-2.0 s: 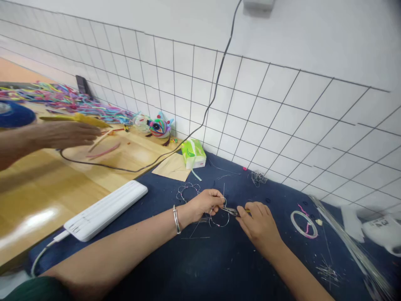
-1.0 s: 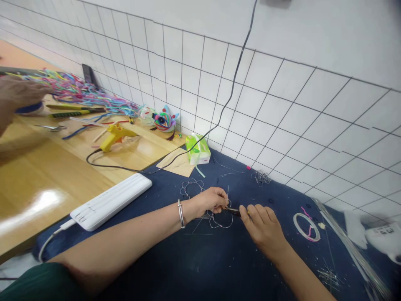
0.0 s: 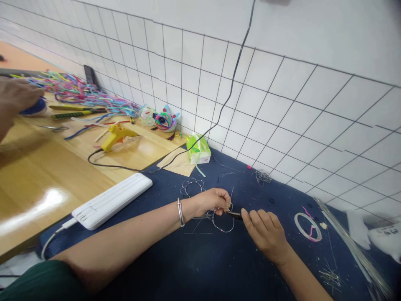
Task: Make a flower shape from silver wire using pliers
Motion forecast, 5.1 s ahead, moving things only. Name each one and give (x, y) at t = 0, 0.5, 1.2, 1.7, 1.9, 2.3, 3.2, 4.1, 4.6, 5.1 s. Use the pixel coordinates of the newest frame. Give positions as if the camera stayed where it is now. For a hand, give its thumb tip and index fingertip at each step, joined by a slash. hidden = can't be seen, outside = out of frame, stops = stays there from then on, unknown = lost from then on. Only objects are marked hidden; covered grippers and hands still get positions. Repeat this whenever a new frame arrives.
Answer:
yellow-handled pliers: (241, 217) (243, 216) (242, 217) (243, 217) (244, 217) (245, 217) (250, 222) stops
looped silver wire piece: (222, 220) (223, 219) (223, 221) (224, 222) (224, 221) (226, 216) (232, 212) stops
left hand: (230, 207)/(230, 205) (230, 205)/(229, 203) (229, 207)/(230, 205) (230, 207)/(230, 206) (231, 207)/(231, 206) (234, 204)/(234, 205) (237, 205)/(236, 207) (236, 206)/(237, 208) stops
right hand: (250, 222)/(243, 214) (253, 222)/(245, 212) (251, 222)/(243, 213) (251, 222)/(244, 214) (251, 222)/(245, 214) (249, 220)/(248, 217) (249, 224)/(248, 227) (253, 222)/(250, 220) (252, 223)/(249, 226) (252, 224)/(249, 228)

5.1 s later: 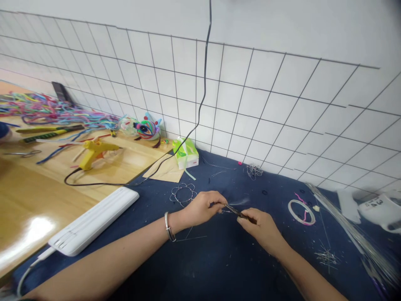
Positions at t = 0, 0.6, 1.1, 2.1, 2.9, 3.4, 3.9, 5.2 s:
yellow-handled pliers: (242, 216) (243, 215) (241, 215) (240, 212) (240, 212) (246, 209) (241, 195) (239, 199)
looped silver wire piece: (222, 210) (224, 214) (224, 214) (225, 213) (224, 211) (223, 210) (226, 222) (227, 224)
left hand: (222, 204)/(228, 208) (224, 205)/(228, 205) (225, 207)/(228, 208) (223, 205)/(225, 207) (222, 205)/(223, 208) (222, 204)/(222, 207) (229, 217)/(229, 219) (229, 217)/(229, 221)
right hand: (243, 219)/(241, 223) (247, 217)/(246, 217) (243, 219)/(242, 220) (243, 216)/(243, 209) (243, 215)/(243, 213) (246, 211)/(245, 207) (236, 201)/(234, 201) (235, 204)/(234, 197)

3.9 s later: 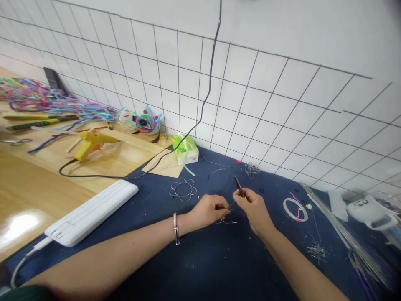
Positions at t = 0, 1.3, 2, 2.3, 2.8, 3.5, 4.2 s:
yellow-handled pliers: (241, 191) (240, 195) (241, 210) stops
left hand: (229, 211)/(229, 213) (230, 211)/(229, 215) (224, 203)/(226, 207) stops
right hand: (237, 196)/(235, 196) (236, 199)/(234, 192) (243, 213)/(243, 208) (242, 212)/(242, 205) (242, 210)/(241, 203) (243, 212)/(241, 205) (242, 214)/(241, 206)

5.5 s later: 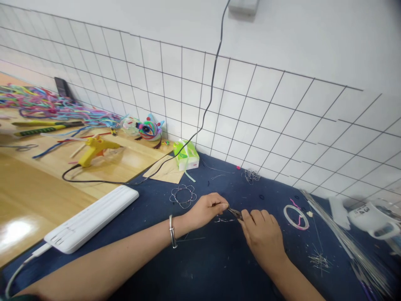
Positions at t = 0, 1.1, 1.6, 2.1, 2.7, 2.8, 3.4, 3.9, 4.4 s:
right hand: (243, 221)/(243, 213) (243, 220)/(244, 213) (243, 220)/(243, 213) (243, 219)/(244, 212) (242, 220)/(243, 215) stops

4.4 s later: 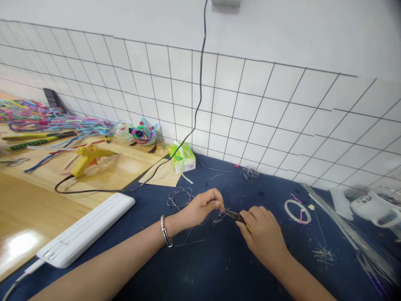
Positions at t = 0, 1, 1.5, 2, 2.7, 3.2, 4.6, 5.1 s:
yellow-handled pliers: (240, 218) (240, 222) (240, 217) (246, 211) stops
looped silver wire piece: (219, 217) (218, 223) (221, 215) (220, 217) (221, 234) (224, 234) (230, 239) (227, 230)
left hand: (221, 201)/(223, 205) (223, 208)/(226, 215) (219, 196)/(221, 200) (220, 197)/(220, 201) (226, 208)/(227, 210) (230, 218)/(228, 214) (237, 233)/(231, 223) (231, 215)/(233, 211)
right hand: (242, 221)/(242, 217) (242, 224)/(243, 225) (242, 220)/(242, 217) (246, 214)/(246, 206) (236, 226)/(229, 227) (237, 222)/(232, 224) (239, 216)/(236, 223) (248, 214)/(244, 216)

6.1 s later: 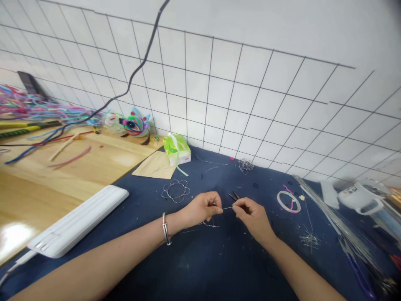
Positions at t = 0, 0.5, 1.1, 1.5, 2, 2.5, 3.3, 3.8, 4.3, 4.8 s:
yellow-handled pliers: (237, 198) (237, 198) (237, 198) (237, 198) (237, 198) (237, 198) (237, 198) (237, 198) (241, 201) (248, 195)
looped silver wire piece: (214, 218) (213, 217) (221, 215) (220, 209) (228, 212) (229, 216) (227, 214) (225, 216) (218, 200) (220, 204)
left hand: (223, 210)/(220, 209) (220, 208)/(219, 208) (226, 204)/(224, 206) (229, 203)/(230, 204) (234, 199)/(233, 201) (235, 200)/(234, 201) (232, 197)/(234, 194) (233, 198)/(233, 203) (223, 182)/(223, 187) (226, 186)/(226, 190)
right hand: (237, 207)/(234, 208) (238, 212)/(234, 210) (238, 205)/(235, 207) (240, 206)/(237, 208) (241, 203)/(240, 205) (240, 201)/(238, 203) (238, 201)/(234, 202) (236, 205)/(231, 209) (245, 207)/(241, 198) (247, 201)/(250, 193)

